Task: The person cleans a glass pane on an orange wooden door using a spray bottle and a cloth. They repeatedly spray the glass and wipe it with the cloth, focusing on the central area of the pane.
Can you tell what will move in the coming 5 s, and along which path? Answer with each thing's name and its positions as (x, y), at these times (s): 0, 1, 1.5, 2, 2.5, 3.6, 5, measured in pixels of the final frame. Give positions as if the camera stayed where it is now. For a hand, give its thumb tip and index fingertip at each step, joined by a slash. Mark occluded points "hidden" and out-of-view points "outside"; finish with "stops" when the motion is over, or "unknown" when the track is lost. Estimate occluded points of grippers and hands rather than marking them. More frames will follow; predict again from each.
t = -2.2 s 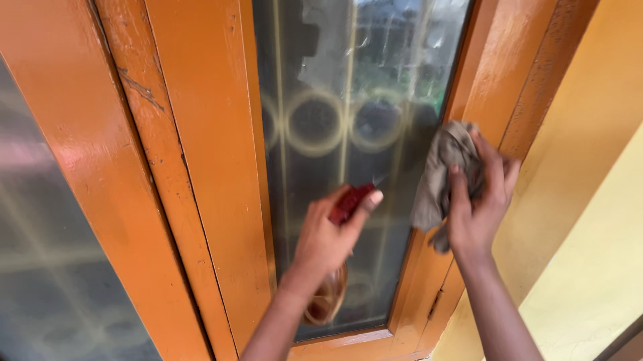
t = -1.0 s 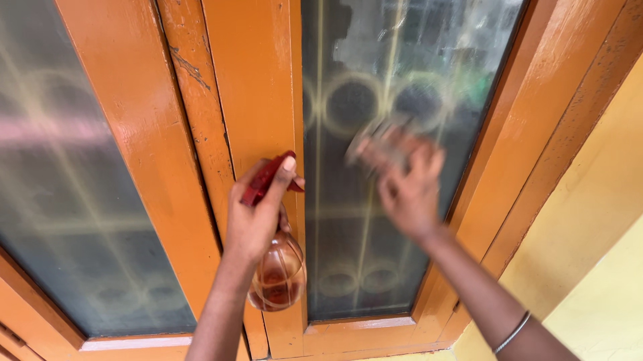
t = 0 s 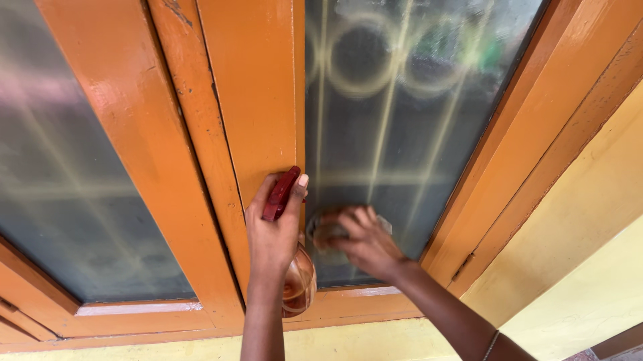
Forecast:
clear spray bottle with red trigger: (294, 256) (293, 249) (294, 250) (305, 264) (297, 270) (324, 277) (298, 281)
gray-brown cloth: (337, 229) (373, 144) (389, 176) (352, 231) (350, 155) (376, 222) (352, 211)
left hand: (304, 176)/(297, 176) (306, 176)/(300, 178) (306, 177)/(301, 179) (309, 196)/(304, 197) (310, 207)/(304, 206) (343, 223)/(335, 225) (312, 231)/(307, 230)
right hand: (348, 236)/(320, 239) (380, 168)/(356, 160) (393, 196)/(371, 195) (354, 243)/(331, 245) (359, 174)/(331, 167) (381, 238)/(360, 233) (373, 230)/(351, 209)

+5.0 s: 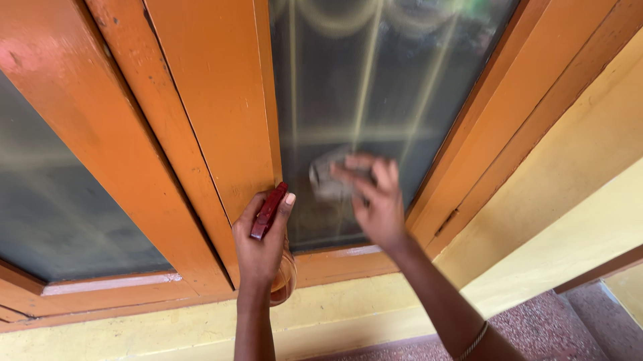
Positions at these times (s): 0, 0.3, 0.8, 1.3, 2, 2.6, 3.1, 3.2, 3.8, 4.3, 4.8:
clear spray bottle with red trigger: (278, 253) (274, 261) (282, 271) (299, 270) (295, 266) (298, 259) (299, 260) (305, 255) (309, 266) (278, 284) (282, 277)
gray-brown cloth: (335, 174) (314, 186) (317, 251) (374, 252) (351, 247) (349, 201) (344, 238) (358, 215) (382, 234) (354, 250) (346, 259)
left hand: (291, 198)/(286, 198) (286, 210)/(282, 208) (297, 231)/(292, 227) (313, 229)/(307, 224) (313, 228)/(308, 224) (313, 222)/(307, 219) (314, 222)/(309, 218) (320, 219)/(316, 215) (325, 231)/(318, 225) (292, 244)/(285, 238) (294, 238)/(288, 232)
right hand: (358, 194)/(334, 173) (322, 198)/(308, 179) (327, 261)/(300, 247) (390, 260)/(373, 239) (369, 256)/(348, 236) (367, 213)/(349, 193) (358, 239)/(337, 221) (374, 225)/(354, 202) (398, 242)/(384, 221) (367, 261)/(354, 240) (353, 264)/(345, 243)

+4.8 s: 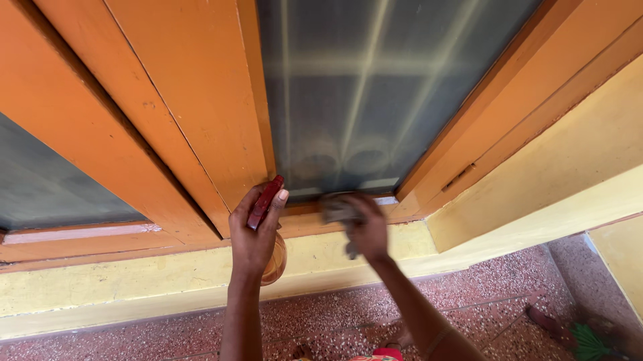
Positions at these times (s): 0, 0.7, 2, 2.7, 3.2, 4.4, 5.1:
clear spray bottle with red trigger: (270, 238) (261, 240) (263, 260) (308, 265) (250, 255) (255, 239) (244, 244)
gray-brown cloth: (343, 214) (294, 219) (346, 224) (404, 221) (308, 217) (314, 218) (289, 220)
left hand: (284, 194)/(277, 185) (279, 197)/(273, 190) (305, 216)/(297, 211) (356, 225)/(344, 225) (281, 214)/(272, 211) (266, 193)/(260, 187) (256, 200)/(252, 196)
right hand: (351, 219)/(343, 196) (309, 228)/(297, 204) (350, 223)/(347, 205) (409, 219)/(416, 204) (317, 225)/(316, 200) (322, 222)/(322, 200) (300, 229)/(293, 211)

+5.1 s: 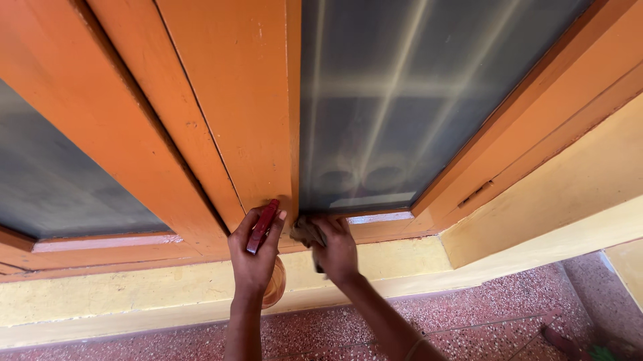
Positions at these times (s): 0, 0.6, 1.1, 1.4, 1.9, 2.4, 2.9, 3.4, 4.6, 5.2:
clear spray bottle with red trigger: (269, 259) (293, 251) (293, 258) (299, 250) (327, 208) (480, 21) hidden hidden (346, 40) (370, 27)
gray-brown cloth: (308, 235) (318, 241) (323, 256) (368, 235) (512, 119) outside outside hidden (454, 118) outside
left hand: (282, 215)/(277, 211) (308, 207)/(303, 204) (309, 212)/(303, 208) (316, 197)/(309, 197) (384, 104)/(369, 110) unknown
right hand: (318, 244)/(313, 226) (320, 250)/(313, 224) (330, 260)/(317, 233) (375, 224)/(369, 201) (533, 107)/(546, 72) outside outside unknown

